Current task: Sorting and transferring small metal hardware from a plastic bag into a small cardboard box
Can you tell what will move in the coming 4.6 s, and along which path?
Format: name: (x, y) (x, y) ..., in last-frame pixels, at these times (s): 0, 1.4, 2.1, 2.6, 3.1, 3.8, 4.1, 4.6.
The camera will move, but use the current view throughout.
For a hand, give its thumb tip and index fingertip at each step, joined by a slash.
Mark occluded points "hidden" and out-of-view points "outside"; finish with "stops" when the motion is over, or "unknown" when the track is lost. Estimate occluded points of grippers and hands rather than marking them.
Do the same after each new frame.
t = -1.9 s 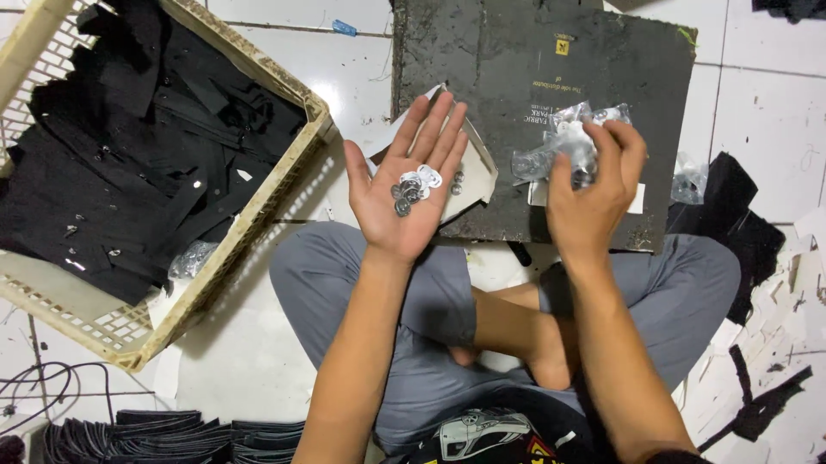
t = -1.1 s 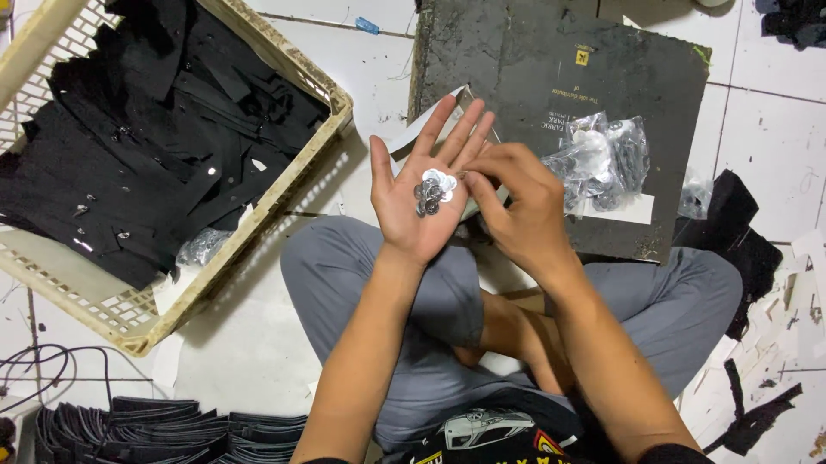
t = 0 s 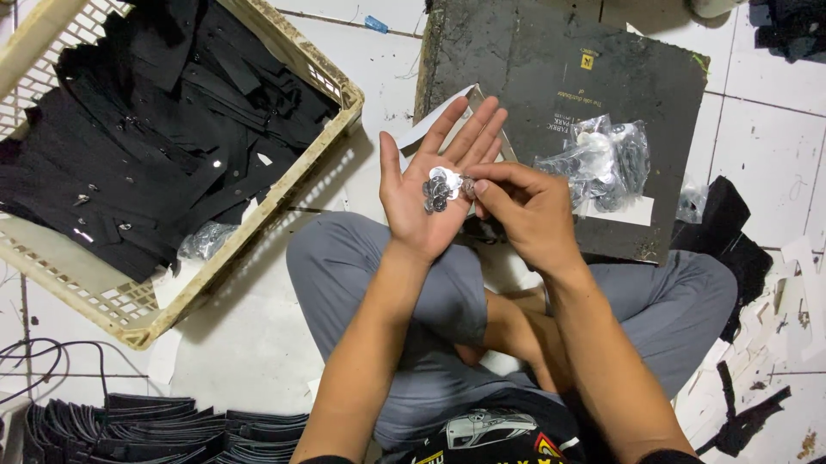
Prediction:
handful of small silver metal discs: (440, 188) (400, 173) (430, 185) (432, 184) (432, 184) (433, 185) (434, 183) (420, 177)
left hand: (381, 131)/(465, 99) (323, 127)/(392, 81) (362, 138)/(441, 96) (363, 135)/(441, 96) (364, 136)/(442, 96) (368, 137)/(447, 95) (366, 137)/(445, 95) (347, 132)/(423, 85)
right hand: (477, 189)/(469, 176) (518, 164)/(515, 157) (456, 189)/(460, 160) (460, 200)/(462, 194) (455, 208)/(458, 203) (443, 206)/(439, 180) (452, 202)/(454, 192) (483, 186)/(487, 173)

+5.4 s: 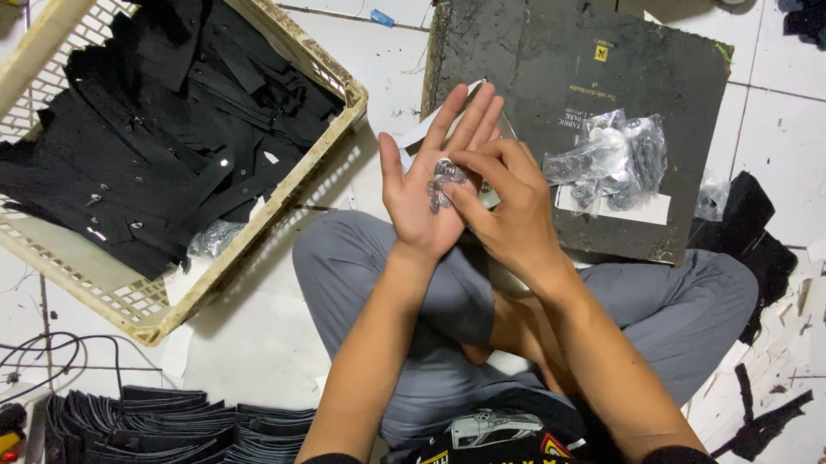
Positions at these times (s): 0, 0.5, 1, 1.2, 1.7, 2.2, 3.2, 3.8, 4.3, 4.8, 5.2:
handful of small silver metal discs: (444, 183) (442, 184) (419, 176) (409, 173) (428, 177) (443, 182) (432, 179) (438, 181) (440, 184) (442, 183) (431, 178)
small silver metal disc: hidden (466, 171) (495, 164) hidden hidden hidden hidden hidden hidden hidden hidden
small silver metal disc: hidden hidden hidden hidden hidden hidden hidden hidden hidden (464, 184) (498, 169)
left hand: (381, 135)/(465, 89) (376, 132)/(464, 89) (346, 131)/(425, 80) (335, 132)/(409, 78) (358, 128)/(439, 85) (380, 135)/(468, 93) (362, 130)/(448, 87) (369, 131)/(455, 89) (377, 135)/(460, 91) (376, 134)/(458, 90) (358, 130)/(440, 84)
right hand: (450, 190)/(453, 158) (470, 184)/(469, 172) (499, 177)/(498, 166) (517, 169)/(514, 148) (492, 190)/(489, 177) (455, 198)/(468, 187) (506, 183)/(508, 167) (487, 189)/(483, 174) (460, 196)/(463, 176) (475, 195)/(475, 182) (511, 175)/(507, 164)

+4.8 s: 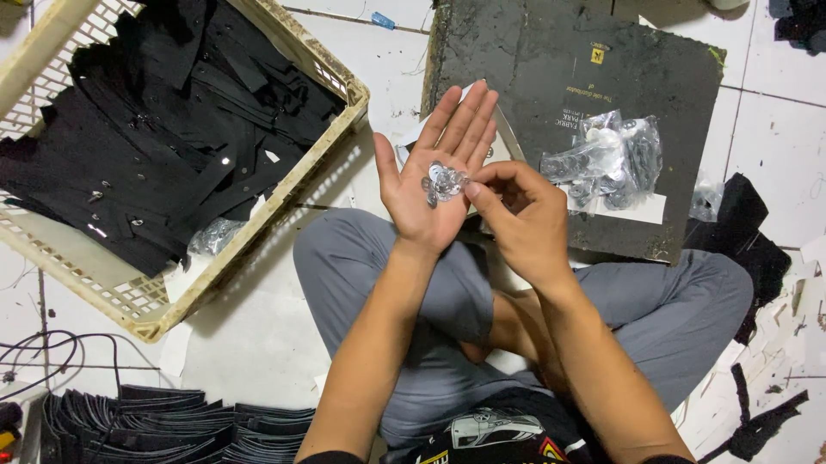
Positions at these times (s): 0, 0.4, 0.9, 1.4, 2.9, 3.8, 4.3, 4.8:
handful of small silver metal discs: (441, 183) (431, 178) (424, 177) (453, 185) (440, 179) (441, 176) (439, 177) (413, 170)
small silver metal disc: (463, 183) (497, 168) (514, 167) hidden hidden hidden hidden hidden
left hand: (376, 134)/(457, 90) (358, 130)/(440, 84) (352, 130)/(430, 82) (404, 130)/(481, 99) (378, 128)/(458, 93) (381, 131)/(468, 93) (378, 129)/(464, 91) (348, 130)/(417, 82)
right hand: (474, 194)/(474, 181) (510, 175)/(506, 164) (531, 170)/(526, 160) (479, 198)/(477, 191) (521, 170)/(515, 160) (458, 193)/(454, 169) (476, 188)/(473, 177) (507, 173)/(502, 159)

